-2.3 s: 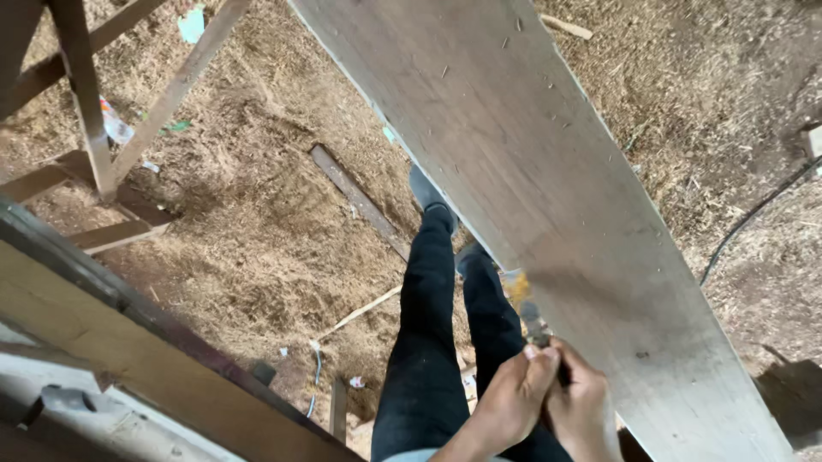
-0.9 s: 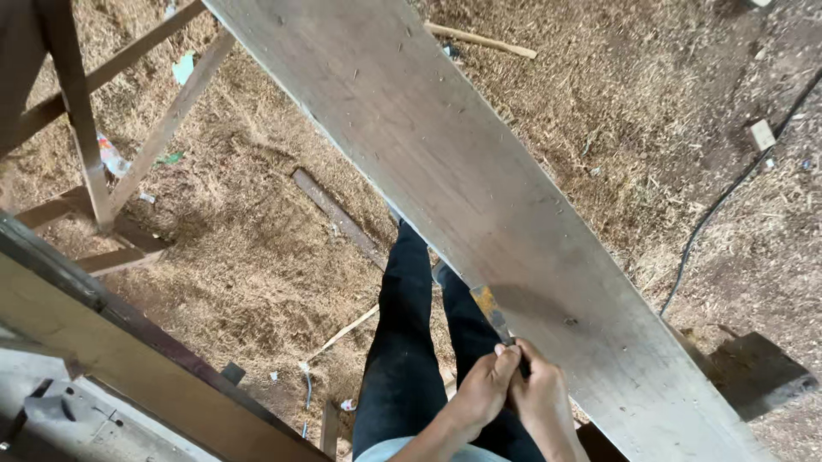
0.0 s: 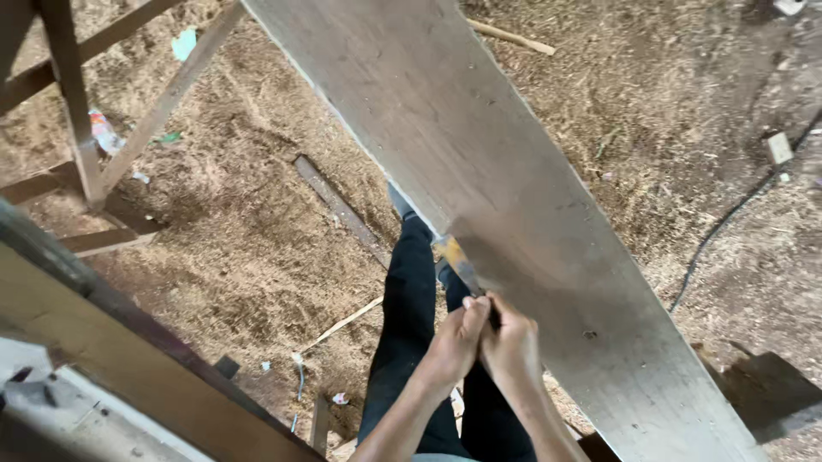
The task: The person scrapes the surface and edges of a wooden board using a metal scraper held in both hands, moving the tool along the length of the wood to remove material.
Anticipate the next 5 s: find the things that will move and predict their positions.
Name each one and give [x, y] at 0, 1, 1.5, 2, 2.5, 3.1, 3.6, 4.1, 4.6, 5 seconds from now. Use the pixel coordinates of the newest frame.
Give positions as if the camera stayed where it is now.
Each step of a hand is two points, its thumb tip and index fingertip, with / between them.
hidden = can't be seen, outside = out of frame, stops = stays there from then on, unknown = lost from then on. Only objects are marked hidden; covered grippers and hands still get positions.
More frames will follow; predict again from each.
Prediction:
rusty metal scraper with dark handle: [471, 282] [460, 267] [441, 235] [428, 220] [395, 218] [484, 303] [418, 227] [430, 229] [478, 287] [496, 250]
left hand: [489, 311]/[506, 335] [467, 280]/[478, 309] [448, 259]/[464, 281] [436, 242]/[456, 278] [411, 239]/[450, 244] [496, 319]/[498, 354] [422, 246]/[436, 280] [437, 238]/[449, 274] [486, 307]/[498, 333] [507, 273]/[529, 270]
right hand: [486, 318]/[489, 299] [454, 285]/[464, 274] [437, 263]/[445, 246] [429, 248]/[434, 246] [414, 248]/[411, 215] [497, 336]/[500, 314] [429, 266]/[434, 240] [423, 242]/[431, 231] [492, 318]/[485, 302] [507, 269]/[510, 255]

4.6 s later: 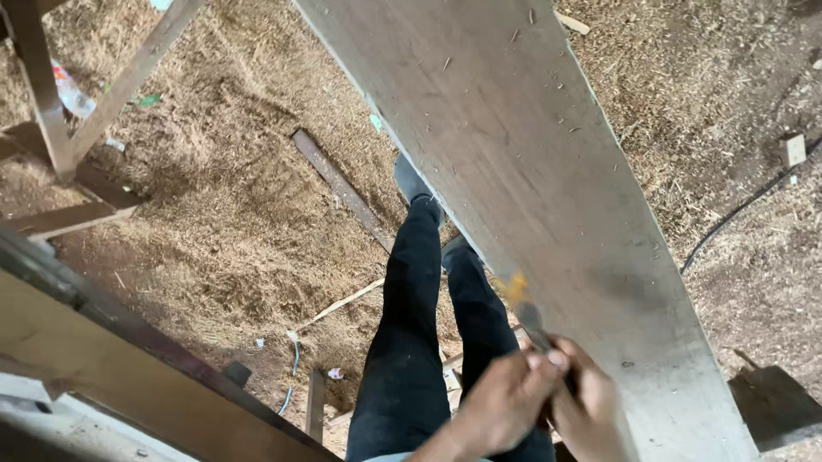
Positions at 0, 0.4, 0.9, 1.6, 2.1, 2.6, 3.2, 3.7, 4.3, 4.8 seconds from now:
rusty metal scraper with dark handle: [536, 331] [556, 293] [534, 275] [561, 289] [520, 267] [510, 264] [610, 271] [598, 266] [510, 277] [498, 270]
left hand: [551, 359]/[556, 381] [576, 328]/[591, 319] [560, 306]/[573, 297] [588, 326]/[604, 324] [552, 299]/[567, 305] [533, 292]/[537, 306] [487, 229]/[438, 184] [478, 220]/[439, 169] [522, 299]/[526, 307] [520, 296]/[527, 307]
right hand: [550, 365]/[540, 346] [566, 313]/[565, 296] [543, 295]/[545, 276] [585, 306]/[580, 286] [522, 283]/[525, 264] [533, 275]/[532, 256] [622, 293]/[622, 276] [610, 282]/[614, 263] [524, 302]/[529, 279] [508, 299]/[516, 281]

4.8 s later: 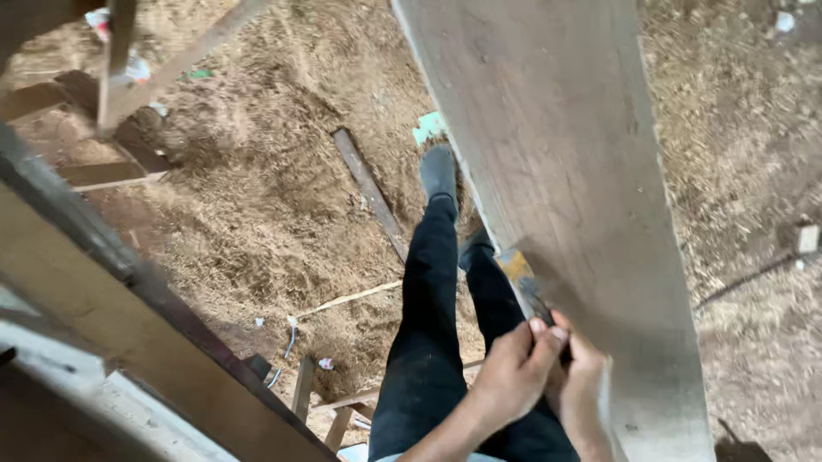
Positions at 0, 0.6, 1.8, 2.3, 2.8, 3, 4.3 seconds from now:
rusty metal scraper with dark handle: [537, 305] [532, 297] [529, 293] [527, 297] [522, 313] [539, 306] [558, 319]
left hand: [560, 337]/[561, 349] [554, 322]/[553, 340] [548, 319]/[570, 307] [545, 311]/[557, 320] [538, 317]/[557, 337] [550, 321]/[550, 345] [499, 262]/[495, 257]
right hand: [541, 336]/[550, 319] [545, 340]/[555, 308] [548, 326]/[549, 289] [532, 327]/[539, 315] [540, 343]/[534, 331] [553, 332]/[541, 344] [550, 347]/[545, 350]

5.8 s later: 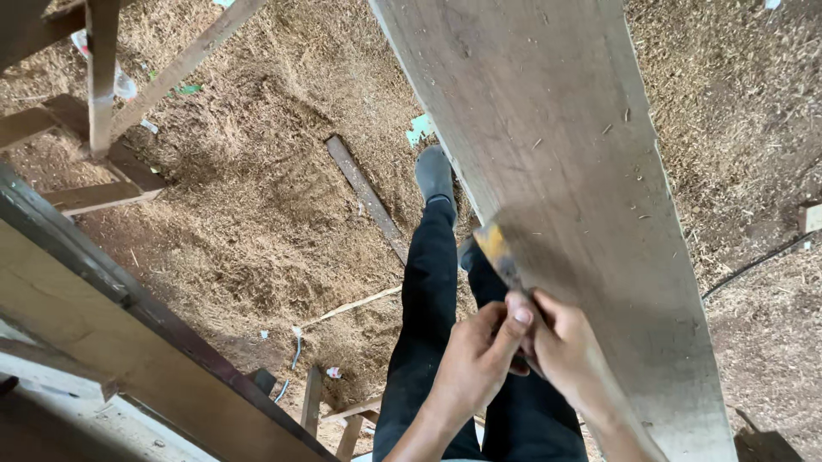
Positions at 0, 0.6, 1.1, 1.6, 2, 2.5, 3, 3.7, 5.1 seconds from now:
rusty metal scraper with dark handle: [514, 281] [522, 282] [521, 291] [525, 293] [528, 283] [547, 304] [529, 288] [514, 267] [521, 293]
left hand: [522, 305]/[525, 326] [524, 308]/[532, 334] [552, 325]/[537, 341] [556, 322]/[536, 340] [561, 320]/[541, 338] [540, 331]/[550, 333] [541, 323]/[542, 309] [545, 324]/[532, 286] [524, 307]/[554, 309]
right hand: [510, 290]/[511, 318] [522, 287]/[515, 319] [529, 304]/[525, 334] [529, 298]/[525, 328] [531, 302]/[529, 332] [565, 354]/[565, 304] [540, 325]/[532, 281] [542, 321]/[531, 276] [540, 331]/[543, 306]

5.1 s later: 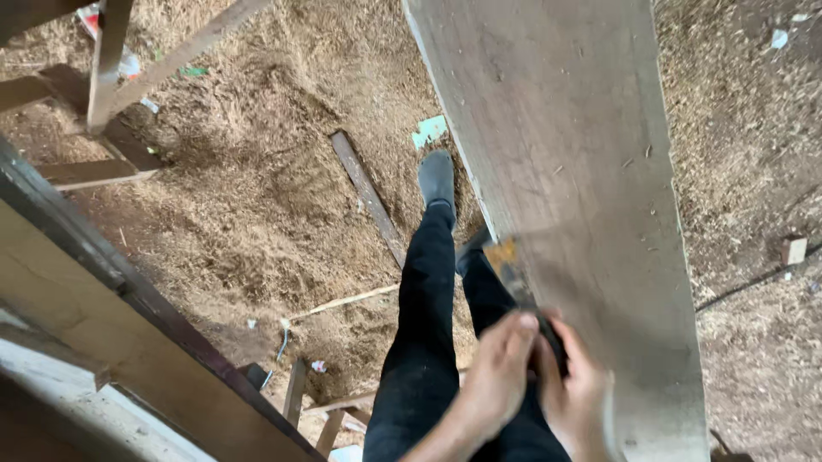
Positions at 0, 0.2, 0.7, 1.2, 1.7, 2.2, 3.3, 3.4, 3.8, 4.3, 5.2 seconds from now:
rusty metal scraper with dark handle: [524, 298] [521, 291] [520, 293] [514, 296] [499, 281] [495, 269] [540, 334] [524, 301] [514, 263] [515, 261] [537, 324]
left hand: [527, 312]/[556, 317] [522, 304]/[553, 302] [518, 311]/[546, 309] [536, 327]/[548, 314] [519, 303]/[532, 287] [522, 295]/[530, 301] [561, 352]/[562, 352] [542, 323]/[542, 333] [531, 300]/[529, 315] [528, 283]/[533, 292] [559, 357]/[557, 370]
right hand: [540, 337]/[545, 313] [532, 328]/[544, 299] [537, 327]/[543, 310] [533, 335]/[538, 318] [519, 317]/[524, 294] [514, 317]/[520, 298] [551, 365]/[559, 350] [536, 344]/[543, 329] [524, 319]/[535, 301] [523, 305]/[532, 294] [552, 374]/[562, 357]

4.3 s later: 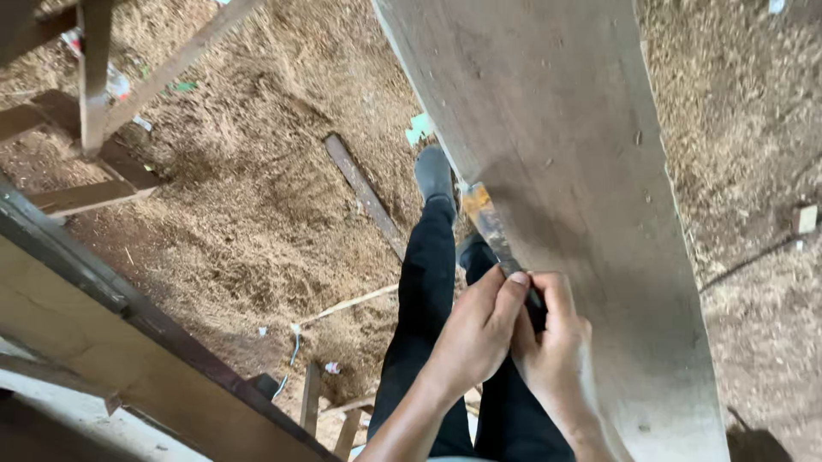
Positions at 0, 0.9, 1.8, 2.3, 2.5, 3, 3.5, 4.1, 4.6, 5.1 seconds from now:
rusty metal scraper with dark handle: [503, 254] [533, 318] [508, 291] [517, 298] [516, 292] [512, 294] [487, 244] [525, 291] [522, 287] [486, 255]
left hand: [515, 275]/[523, 284] [556, 350]/[556, 363] [523, 302]/[547, 308] [534, 315]/[538, 338] [533, 311]/[538, 320] [531, 309]/[549, 322] [495, 271]/[515, 278] [533, 311]/[534, 327] [534, 322]/[530, 341] [499, 290]/[515, 297]
right hand: [515, 298]/[524, 287] [553, 368]/[562, 349] [527, 332]/[535, 296] [530, 335]/[543, 322] [529, 336]/[542, 321] [538, 330]/[545, 307] [505, 284]/[515, 255] [540, 323]/[547, 304] [530, 331]/[543, 314] [506, 303]/[515, 273]

